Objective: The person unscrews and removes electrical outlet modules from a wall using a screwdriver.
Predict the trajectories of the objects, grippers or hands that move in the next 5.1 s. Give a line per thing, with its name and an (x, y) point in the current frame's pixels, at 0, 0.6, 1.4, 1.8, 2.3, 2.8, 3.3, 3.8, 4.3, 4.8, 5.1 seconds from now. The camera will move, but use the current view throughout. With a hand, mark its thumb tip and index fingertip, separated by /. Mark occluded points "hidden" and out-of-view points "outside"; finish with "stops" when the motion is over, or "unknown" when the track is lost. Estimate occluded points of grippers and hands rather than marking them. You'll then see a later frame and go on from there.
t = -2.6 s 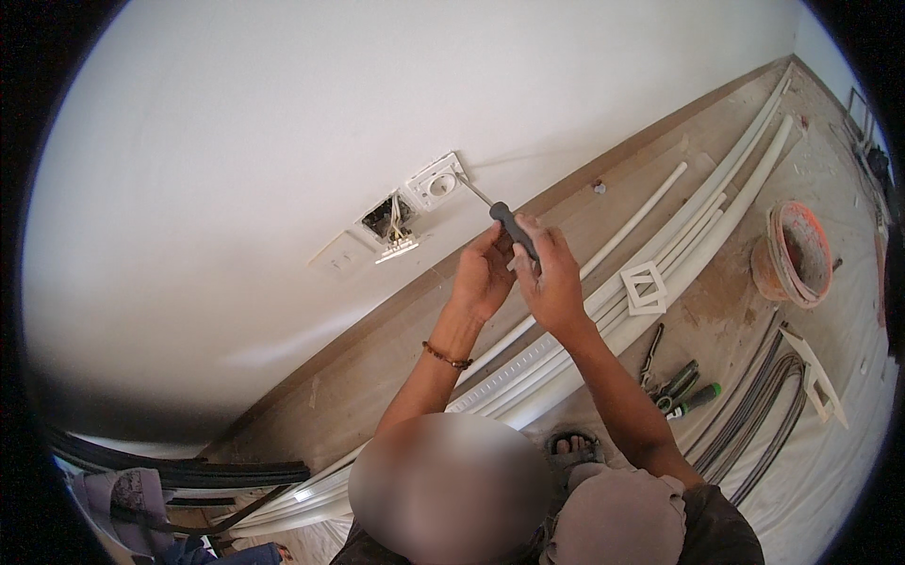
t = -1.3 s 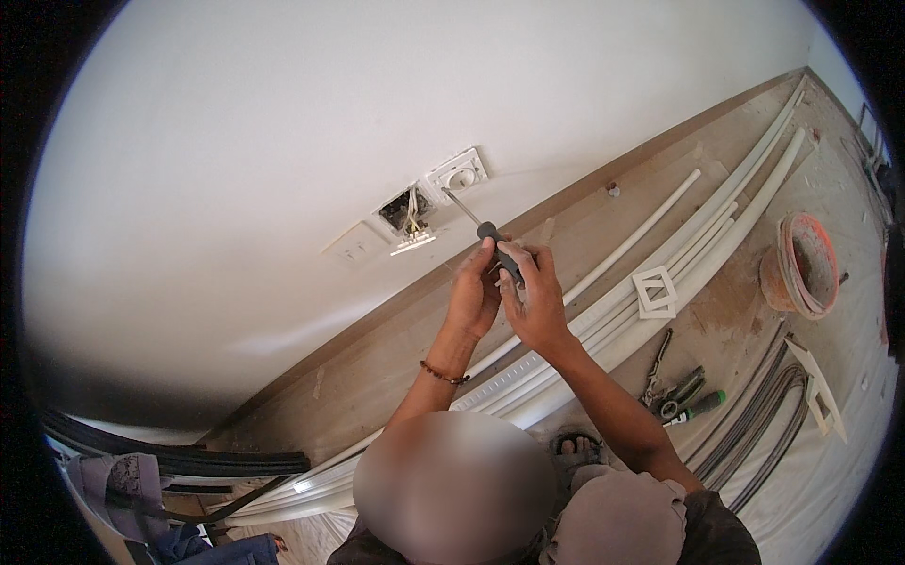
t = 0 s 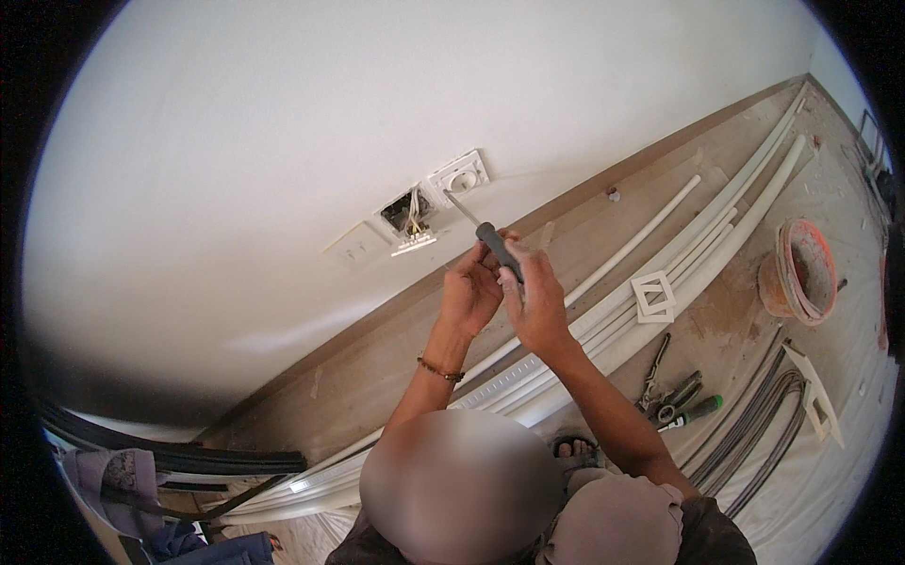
black-handled screwdriver: (486, 233) (474, 237) (478, 296) (472, 342) (478, 350) (489, 345) (490, 349) (495, 346) (485, 363) (495, 374) (508, 383)
white outlet module: (461, 178) (461, 178) (461, 178) (458, 180) (457, 183) (459, 182) (463, 190) (465, 187) (469, 201) (468, 197) (472, 192)
left hand: (478, 233)/(504, 235) (478, 238)/(505, 239) (467, 296)/(489, 295) (465, 343)/(485, 341) (473, 350)/(492, 348) (483, 346)/(502, 346) (484, 351)/(502, 350) (490, 348)/(507, 347) (483, 364)/(496, 365) (506, 373)/(503, 371) (516, 381)/(516, 380)
right hand: (504, 278)/(509, 246) (495, 286)/(493, 253) (467, 217)/(502, 164) (442, 200)/(481, 146) (442, 202)/(477, 153) (449, 205)/(468, 155) (448, 207)/(476, 162) (443, 200)/(476, 163) (453, 214)/(485, 184) (452, 206)/(487, 178) (464, 205)/(495, 176)

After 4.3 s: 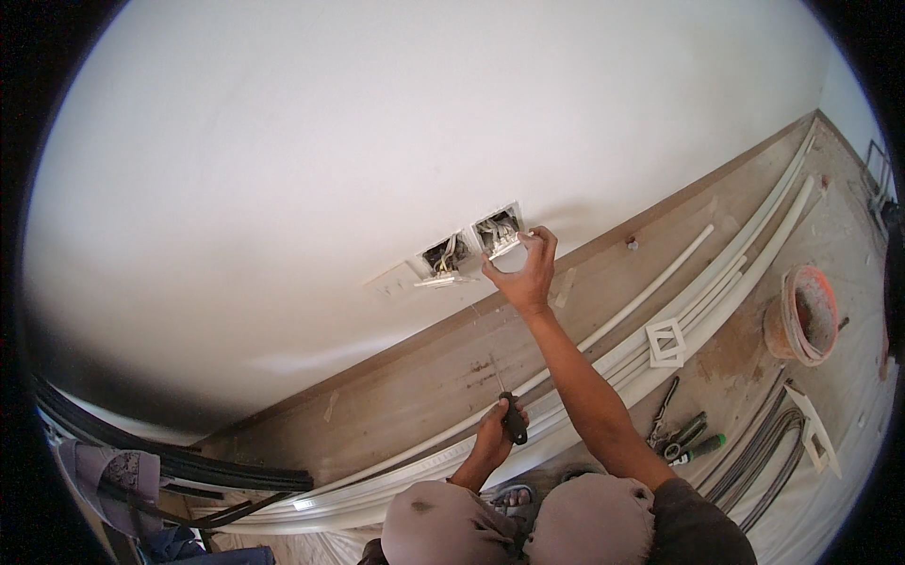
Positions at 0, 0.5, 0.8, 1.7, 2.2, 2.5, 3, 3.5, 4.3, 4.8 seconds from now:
black-handled screwdriver: (506, 400) (516, 410) (528, 419) (581, 450) (591, 443) (592, 443) (592, 451) (601, 450) stops
white outlet module: (440, 278) (440, 278) (440, 278) (440, 278) (440, 278) (450, 283) (461, 286) (448, 284) (328, 380) (328, 380)
left hand: (504, 401)/(515, 402) (526, 410)/(522, 407) (534, 418)/(533, 417) (489, 368)/(492, 370) (420, 293)/(464, 292) (429, 279)/(460, 283) (447, 283)/(464, 280) (436, 288)/(461, 283) (629, 444)/(614, 433) (643, 438)/(641, 424)
right hand: (488, 259)/(521, 233) (489, 251)/(524, 228) (501, 251)/(531, 226) (582, 457)/(590, 443) (591, 453)/(601, 438) (592, 452)/(602, 437) (592, 459)/(600, 440) (601, 434)/(608, 422) unknown

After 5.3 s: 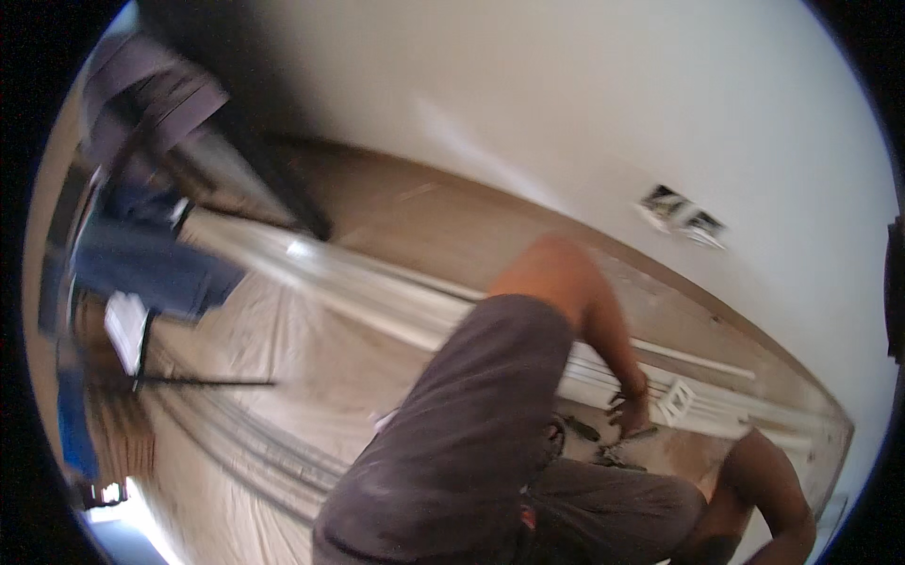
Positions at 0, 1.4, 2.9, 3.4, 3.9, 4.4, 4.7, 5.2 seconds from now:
white outlet module: (652, 218) hidden (711, 248) (702, 243) (716, 262) (693, 241) (701, 259) (707, 276)
left hand: (617, 445)/(612, 433) (568, 372)/(564, 362) (659, 233)/(618, 202) (661, 229)/(611, 204) (642, 194)/(639, 240) (642, 193)/(627, 220) (633, 198)/(625, 213) (629, 197)/(645, 225)

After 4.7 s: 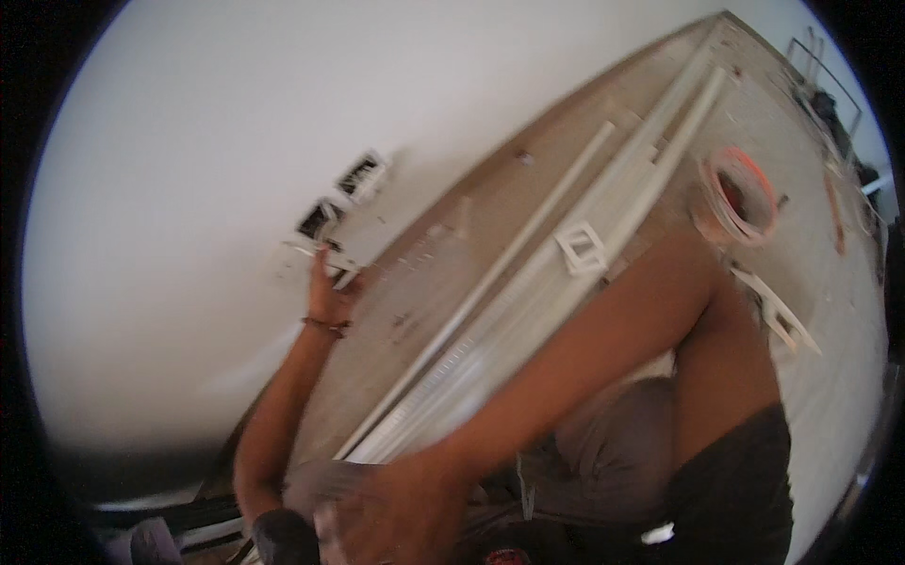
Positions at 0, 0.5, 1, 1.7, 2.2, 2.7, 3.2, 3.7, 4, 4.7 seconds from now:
green and black screwdriver: (642, 348) (642, 348) (642, 348) (642, 348) (639, 350) (622, 374) (513, 375) (493, 340) (457, 256) (405, 233)
black tape roll: (617, 352) (617, 352) (617, 352) (624, 300) stops
left hand: (306, 258)/(325, 264) (296, 272)/(335, 255) (304, 276)/(356, 261) (304, 272)/(351, 256) (301, 281)/(332, 269) (439, 351)/(448, 340) (478, 400)/(471, 405) (468, 373)/(457, 379) (358, 323)/(374, 327) (310, 269)/(347, 249)
right hand: (404, 564)/outside (630, 326)/(620, 307) (637, 357)/(623, 337) (632, 302)/(632, 292) (663, 356)/(656, 337) (647, 383)/(634, 366) (582, 331)/(577, 316) (522, 335)/(519, 311) (538, 248)/(543, 223) (485, 241)/(499, 216)

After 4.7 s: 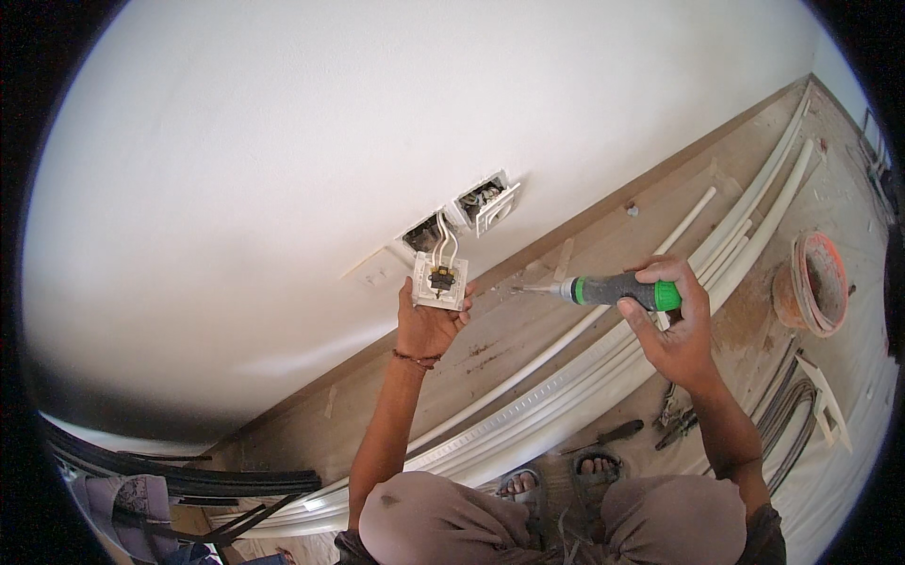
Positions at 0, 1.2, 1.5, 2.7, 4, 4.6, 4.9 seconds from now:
green and black screwdriver: (601, 290) (650, 404) (655, 440) (627, 465) stops
white outlet module: (496, 209) (496, 209) (496, 209) (494, 216) (465, 220) (465, 224) (487, 211)
white outlet module: (440, 281) (438, 277) (438, 277) (417, 276) (427, 275) stops
left hand: (408, 277)/(453, 266) (409, 307)/(448, 306) (406, 304)/(441, 303) (384, 273)/(424, 270) (501, 213)/(448, 219) (497, 215)/(444, 220) (480, 215)/(452, 223)
right hand: (626, 302)/(645, 278) (634, 394)/(638, 375) (648, 448)/(651, 428) (482, 236)/(515, 178) (525, 231)/(540, 185) (534, 229)/(544, 188) (536, 212)/(535, 183)

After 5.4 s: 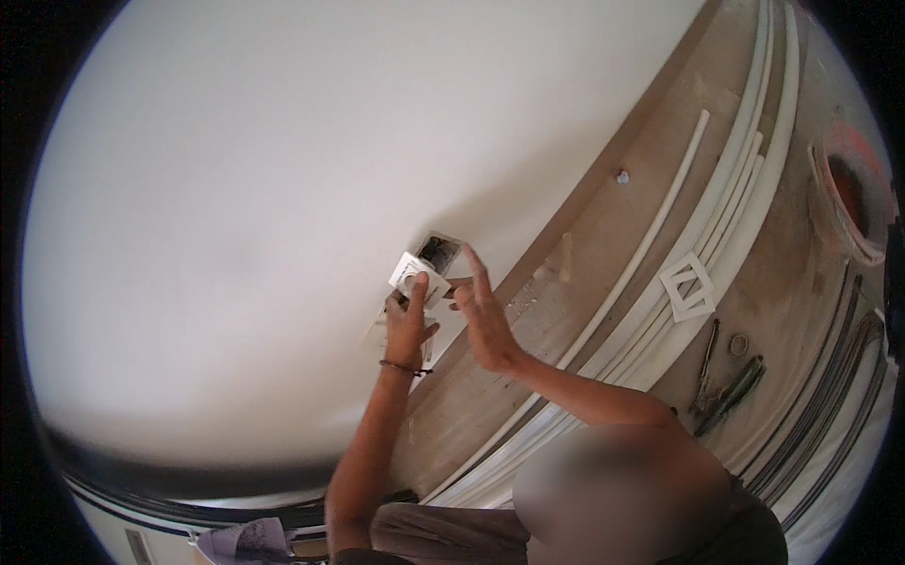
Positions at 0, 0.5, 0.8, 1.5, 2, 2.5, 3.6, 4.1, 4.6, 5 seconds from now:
white outlet module: (419, 280) (409, 288) (423, 296) (467, 277) (486, 268) (491, 263) (491, 263) (495, 262) (489, 256) (496, 256)
left hand: (423, 277)/(417, 288) (430, 274)/(433, 289) (442, 286)/(432, 296) (468, 264)/(452, 285) (476, 259)/(468, 272) (480, 260)/(477, 273) (436, 288)/(486, 263) (459, 272)/(478, 265) (488, 259)/(461, 268) (492, 262)/(467, 272)
right hand: (459, 288)/(469, 249) (450, 291)/(461, 253) (476, 277)/(458, 274) (488, 238)/(471, 255) (470, 237)/(477, 241) (447, 254)/(467, 247) (457, 241)/(472, 239) (448, 254)/(473, 247) (447, 240)/(456, 234) (450, 247)/(466, 239)

